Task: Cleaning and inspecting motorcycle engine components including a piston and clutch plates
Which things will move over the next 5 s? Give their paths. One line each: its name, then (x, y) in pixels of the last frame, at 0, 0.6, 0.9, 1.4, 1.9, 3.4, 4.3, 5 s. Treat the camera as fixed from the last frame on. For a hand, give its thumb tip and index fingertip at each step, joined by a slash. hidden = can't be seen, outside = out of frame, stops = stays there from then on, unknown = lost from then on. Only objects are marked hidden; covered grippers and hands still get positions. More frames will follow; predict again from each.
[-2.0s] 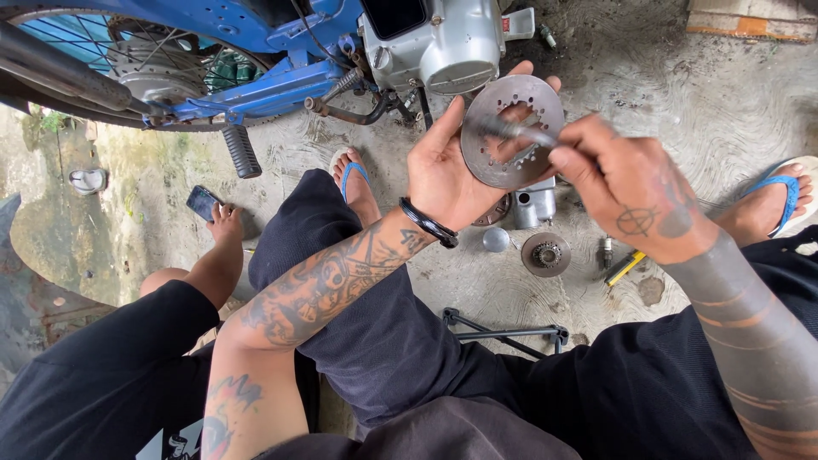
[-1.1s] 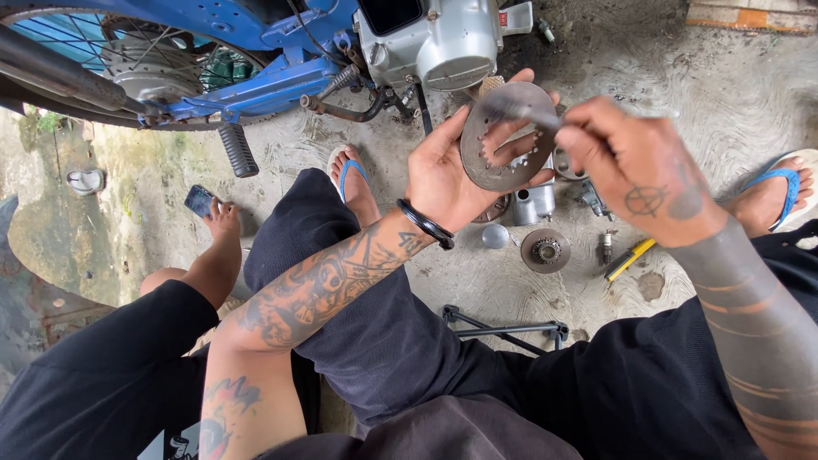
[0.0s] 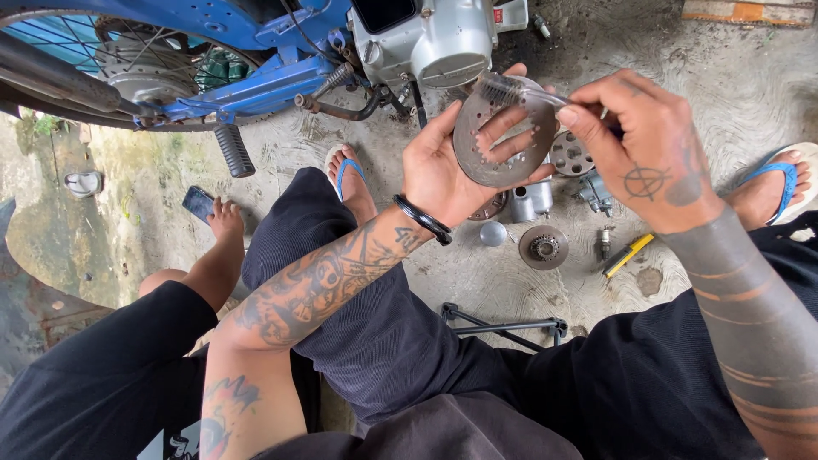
ring-shaped metal clutch plate: (505, 132) (499, 124) (463, 79) (473, 92) (479, 100) (490, 121) (473, 102) (467, 109)
grey toothbrush: (552, 98) (539, 116) (571, 120) (570, 122) (567, 94) (532, 117) (564, 120) (532, 95)
left hand: (464, 102)/(518, 70) (455, 98)/(510, 66) (411, 69)/(458, 43) (417, 74)/(475, 42) (426, 80)/(482, 46) (441, 94)/(497, 65) (414, 84)/(467, 59) (414, 91)/(467, 65)
right hand: (556, 120)/(561, 119) (548, 134)/(554, 123) (569, 129)/(575, 116) (565, 140)/(573, 123) (579, 105)/(593, 96) (544, 126)/(552, 115) (577, 130)/(587, 114) (544, 104)/(553, 89)

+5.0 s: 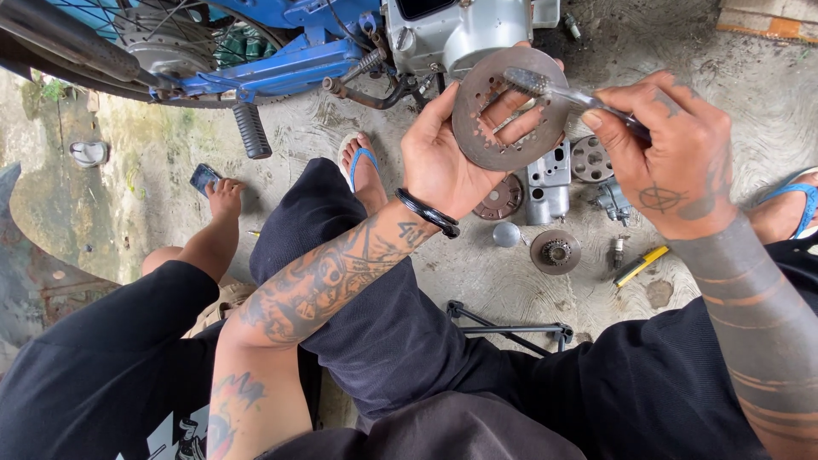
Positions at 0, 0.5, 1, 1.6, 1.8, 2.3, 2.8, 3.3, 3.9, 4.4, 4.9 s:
ring-shaped metal clutch plate: (510, 109) (513, 113) (496, 87) (522, 114) (531, 128) (500, 100) (519, 120) (505, 103) (511, 110) (540, 143) (516, 113)
grey toothbrush: (578, 98) (553, 108) (545, 158) (605, 117) (586, 116) (539, 163) (617, 131) (583, 167) (613, 132) (581, 142) (580, 162)
left hand: (457, 86)/(514, 62) (462, 95)/(515, 62) (434, 77)/(483, 64) (468, 94)/(518, 77) (475, 102)/(524, 88) (439, 84)/(493, 68) (458, 96)/(517, 80) (444, 84)/(498, 66) (448, 83)/(510, 74) (485, 98)/(551, 100) (437, 72)/(518, 75)
right hand: (590, 109)/(601, 94) (568, 132)/(576, 131) (561, 174)/(571, 158) (618, 132)/(637, 124) (594, 131)/(608, 123) (554, 177)/(568, 158) (625, 155)/(643, 136) (586, 183)/(597, 167) (620, 154)/(639, 136) (590, 157)/(608, 137) (594, 175)/(607, 150)

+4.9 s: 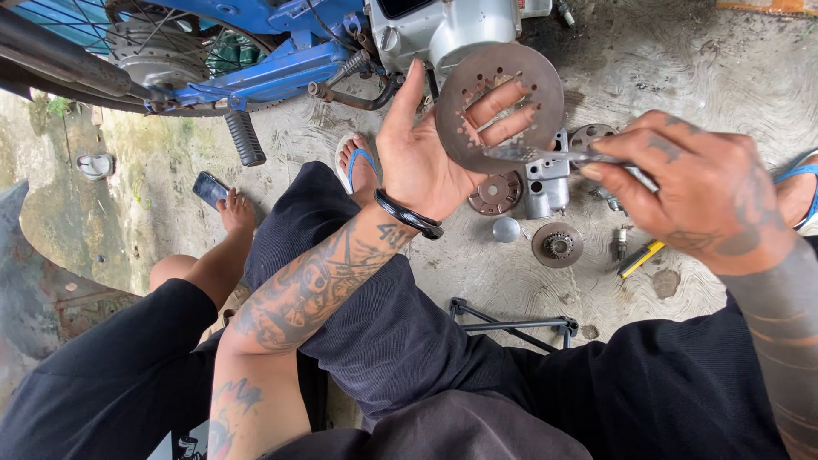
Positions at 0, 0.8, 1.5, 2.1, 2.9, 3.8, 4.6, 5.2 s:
ring-shaped metal clutch plate: (500, 109) (530, 145) (511, 127) (518, 129) (514, 132) (511, 121) (514, 132) (511, 128)
grey toothbrush: (569, 156) (571, 129) (561, 179) (626, 129) (576, 114) (618, 129) (544, 169) (626, 137)
left hand: (416, 71)/(500, 70) (454, 87)/(542, 101) (431, 69)/(528, 67) (446, 75)/(521, 80) (447, 80)/(518, 82) (432, 68)/(519, 76) (443, 74)/(520, 77) (436, 72)/(523, 87)
right hand: (584, 169)/(596, 143) (588, 139)/(607, 123) (580, 190)/(587, 156) (641, 137)/(658, 117) (589, 128)/(604, 114) (636, 140)/(656, 119) (557, 178)/(565, 154) (643, 146)/(660, 125)

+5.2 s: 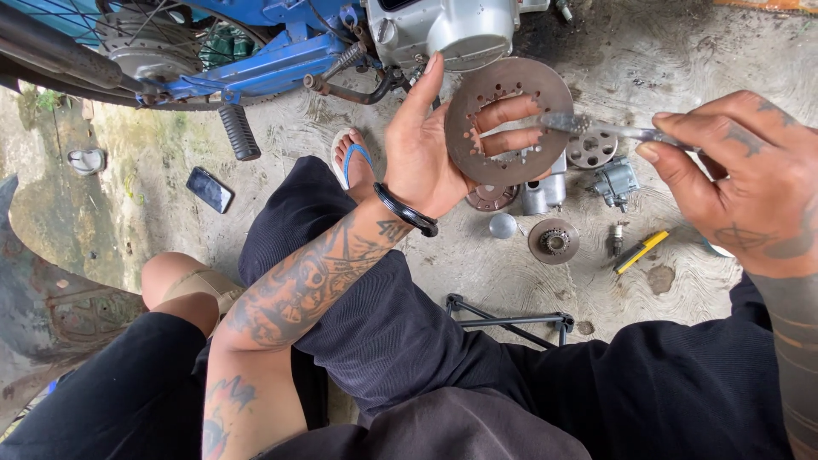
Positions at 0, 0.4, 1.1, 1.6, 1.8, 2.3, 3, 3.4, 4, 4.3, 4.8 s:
ring-shaped metal clutch plate: (509, 121) (534, 145) (506, 124) (526, 127) (522, 121) (517, 128) (504, 112) (521, 132) (484, 104) (511, 125) (502, 119)
grey toothbrush: (624, 132) (582, 133) (617, 146) (595, 116) (577, 117) (548, 130) (625, 114) (563, 124) (588, 129) (591, 110) (548, 150)
left hand: (433, 64)/(521, 80) (472, 83)/(544, 104) (424, 70)/(516, 75) (462, 71)/(534, 85) (452, 65)/(524, 75) (454, 76)/(520, 84) (424, 64)/(510, 65) (453, 73)/(530, 83) (401, 55)/(488, 58) (441, 67)/(518, 89) (446, 66)/(519, 64)
right hand: (641, 141)/(658, 119) (595, 145)/(614, 124) (633, 156)/(649, 133) (606, 128)/(625, 110) (593, 127)/(611, 110) (561, 148)/(576, 129) (639, 124)/(662, 111) (573, 133)/(593, 117) (600, 140)/(617, 119) (604, 123)/(621, 103) (562, 162)/(574, 139)

